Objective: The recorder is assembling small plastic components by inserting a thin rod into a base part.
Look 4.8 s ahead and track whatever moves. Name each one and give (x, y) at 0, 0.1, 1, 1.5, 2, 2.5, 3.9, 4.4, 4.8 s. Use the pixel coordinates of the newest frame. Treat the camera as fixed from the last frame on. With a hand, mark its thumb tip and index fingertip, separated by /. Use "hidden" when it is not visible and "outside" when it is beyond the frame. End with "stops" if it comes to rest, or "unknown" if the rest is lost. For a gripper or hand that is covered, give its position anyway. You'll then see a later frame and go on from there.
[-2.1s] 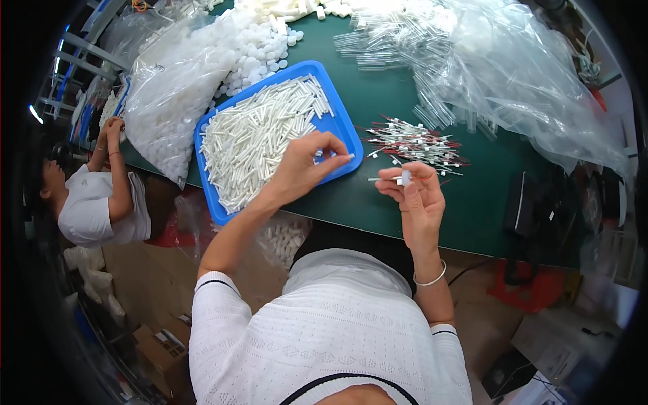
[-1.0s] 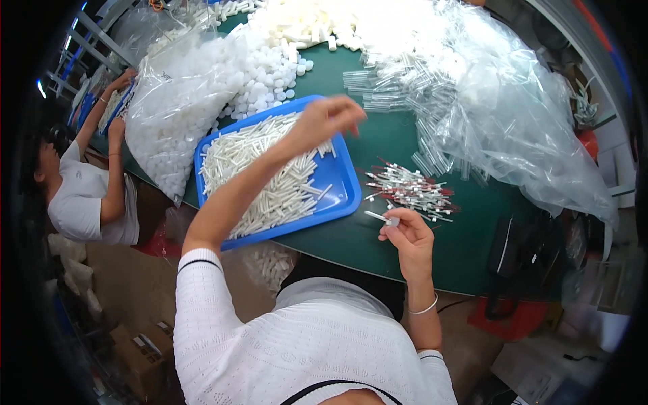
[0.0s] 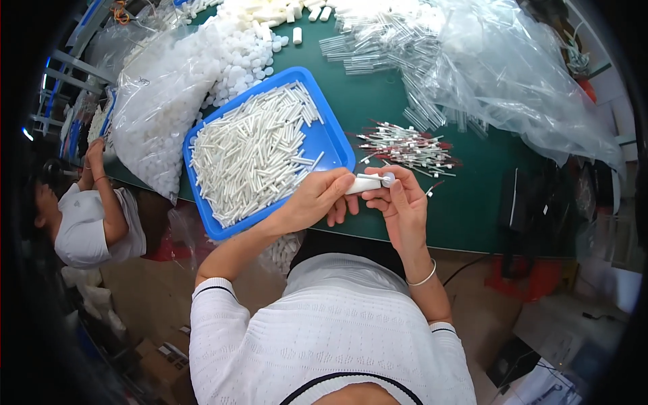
round translucent cap: (388, 179) (390, 185) hidden hidden hidden (389, 221) (372, 243) (328, 232) hidden
white foam cylinder: (362, 185) (362, 186) (376, 177) (374, 191) (383, 183) (370, 219) (361, 243) (319, 244) hidden
clear plastic tube: hidden hidden hidden hidden (357, 183) (367, 219) (359, 243) (319, 244) hidden
thin rod with red wires: (432, 189) (432, 189) (432, 189) (432, 189) (432, 189) (432, 189) (432, 189) (424, 198) (441, 203)
left hand: (352, 177)/(357, 189) (355, 192)/(360, 181) (341, 110)/(343, 114) (338, 48)/(331, 43) (359, 191)/(373, 178) (360, 224)/(365, 221) (368, 243)/(368, 248) (317, 226)/(342, 234) (287, 255)/(285, 244)
right hand: (399, 180)/(382, 169) (401, 185)/(386, 174) (381, 188)/(384, 175) (378, 199)/(381, 185) (392, 193)/(392, 175) (384, 235)/(386, 212) (369, 247)/(363, 231) (423, 196)/(439, 193) (445, 206)/(451, 207)

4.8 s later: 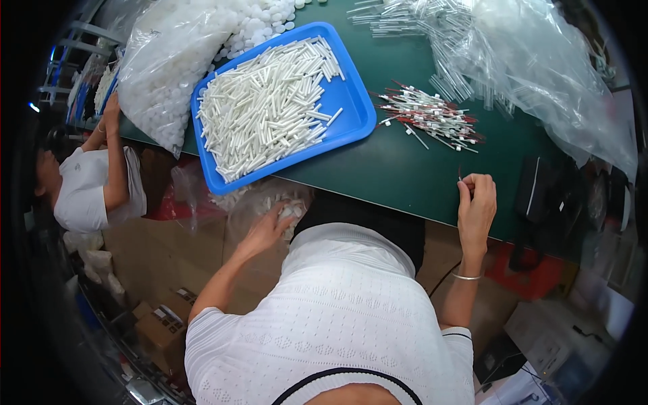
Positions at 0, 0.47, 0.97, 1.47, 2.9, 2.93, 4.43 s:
thin rod with red wires: (460, 177) (463, 182) (444, 180) (396, 164) (387, 177) (387, 177) (383, 153)
round translucent cap: hidden hidden hidden (365, 135) (373, 173) (373, 175) (389, 154)
left hand: (291, 218)/(290, 207) (310, 95)/(311, 94) (297, 5)/(295, 2) (353, 127)/(373, 120) (369, 181)/(375, 165) (369, 182)/(375, 167) (366, 156)/(369, 147)
right hand: (463, 182)/(468, 184) (468, 189)/(471, 185) (444, 182)/(440, 177) (400, 169)/(398, 171) (378, 181)/(380, 177) (378, 182)/(379, 178) (392, 159)/(391, 147)

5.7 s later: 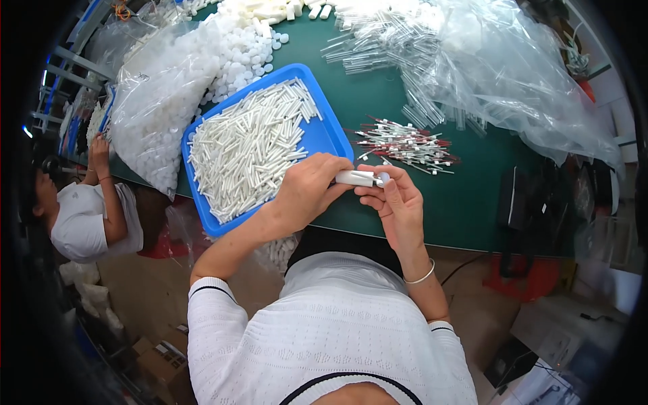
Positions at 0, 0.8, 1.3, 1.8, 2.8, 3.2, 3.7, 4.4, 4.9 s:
round translucent cap: (383, 179) hidden hidden hidden (380, 223) (376, 228) (380, 233) hidden hidden
white foam cylinder: (353, 179) (388, 192) (441, 192) (397, 214) (369, 225) (371, 233) (372, 247) hidden hidden
clear plastic tube: hidden hidden hidden (373, 208) (363, 222) (365, 230) (366, 244) hidden hidden
thin rod with red wires: hidden hidden hidden hidden hidden hidden hidden (398, 185) (403, 236)
left hand: (346, 183)/(344, 171) (375, 190)/(380, 178) (412, 131)/(414, 118) (380, 218)/(389, 201) (370, 235)/(367, 222) (371, 239)/(369, 224) (373, 234)/(367, 255) (279, 266)/(279, 255) (270, 67)/(265, 65)
right hand: (391, 178)/(375, 168) (385, 200)/(393, 184) (431, 199)/(438, 184) (398, 220)/(400, 205) (381, 228)/(379, 216) (375, 234)/(374, 222) (380, 242)/(377, 231) (407, 189)/(406, 186) (403, 245)/(408, 235)

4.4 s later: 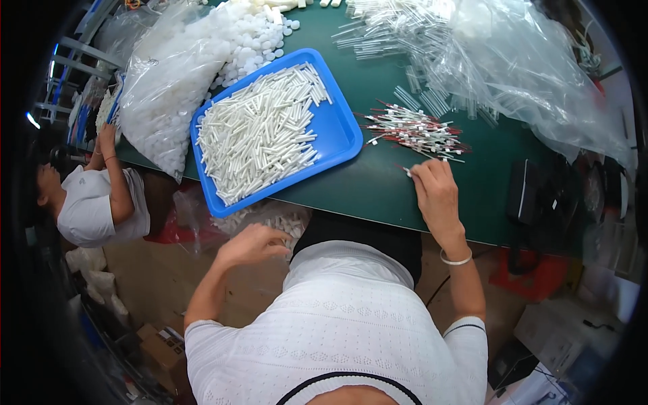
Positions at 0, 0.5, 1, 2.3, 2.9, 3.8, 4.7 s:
thin rod with red wires: (408, 171) (411, 225) (391, 187) (375, 201) (377, 191) (380, 174) (401, 151)
round translucent cap: hidden hidden (353, 155) (367, 196) (366, 210) (393, 171) (411, 152)
thin white sleeve: hidden hidden hidden hidden hidden (360, 173) (388, 148)
left hand: (284, 248)/(284, 238) (284, 51)/(279, 49) (341, 155)/(352, 139) (362, 199)/(367, 188) (342, 188)/(349, 175) (354, 179)/(359, 169) (341, 57)/(335, 58)
right hand: (418, 176)/(417, 173) (411, 234)/(417, 224) (396, 195)/(394, 192) (374, 204)/(377, 201) (369, 213)/(361, 206) (395, 175)/(389, 159) (403, 162)/(406, 144)

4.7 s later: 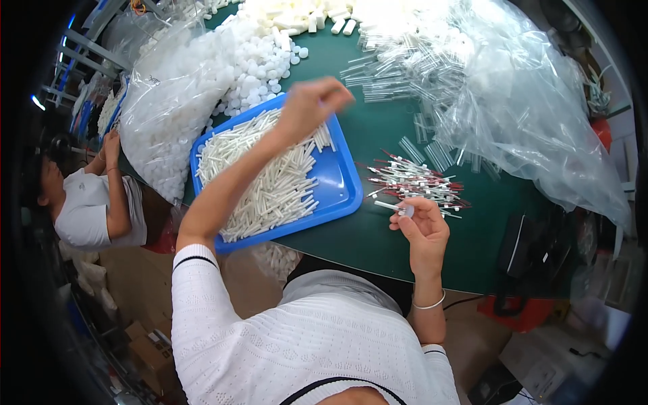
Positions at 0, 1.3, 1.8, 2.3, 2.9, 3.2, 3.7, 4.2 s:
thin rod with red wires: (398, 209) (382, 218) (382, 237) hidden hidden hidden hidden hidden
round translucent cap: (407, 211) (391, 216) (388, 234) (384, 233) hidden hidden hidden hidden
thin white sleeve: (385, 205) (364, 216) (369, 237) (361, 236) hidden hidden hidden hidden
white foam cylinder: hidden (364, 204) (361, 233) (362, 228) (415, 226) (425, 238) (396, 251) (377, 267)
clear plastic tube: hidden hidden hidden hidden hidden hidden (378, 247) (373, 266)
left hand: (343, 100)/(337, 99) (358, 216)/(364, 200) (352, 241)/(360, 229) (350, 241)/(359, 223) (397, 189)/(409, 179) (403, 155)/(411, 144) (384, 258)/(397, 245) (376, 266)/(380, 266)
right hand: (398, 220)/(404, 202) (398, 221)/(391, 205) (396, 234)/(383, 225) (385, 236)/(382, 224) (412, 237)/(421, 227) (422, 244)/(431, 233) (402, 260)/(407, 249) (386, 276)/(388, 264)

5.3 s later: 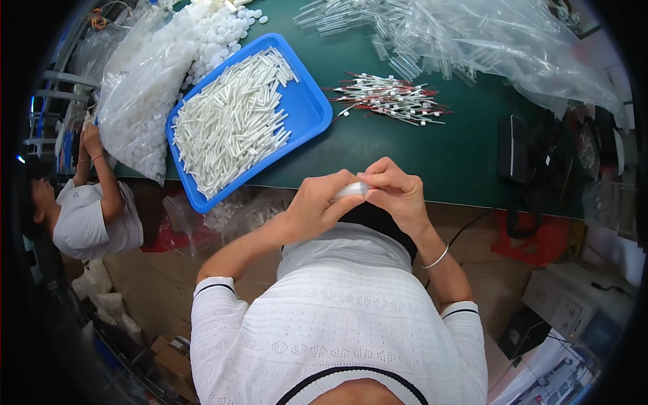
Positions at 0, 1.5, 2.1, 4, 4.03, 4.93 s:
thin rod with red wires: hidden (392, 145) (397, 155) (348, 174) (347, 175) (358, 133)
round translucent cap: hidden hidden hidden (338, 173) (338, 173) (376, 130)
left hand: (360, 201)/(358, 191) (380, 151)/(380, 145) (268, 25)/(266, 22) (336, 184)/(340, 163) (335, 183)/(338, 162) (326, 142)/(331, 135)
right hand: (366, 196)/(361, 182) (399, 149)/(399, 141) (399, 160)/(397, 163) (344, 178)/(339, 177) (343, 178)/(337, 178) (386, 133)/(371, 117)

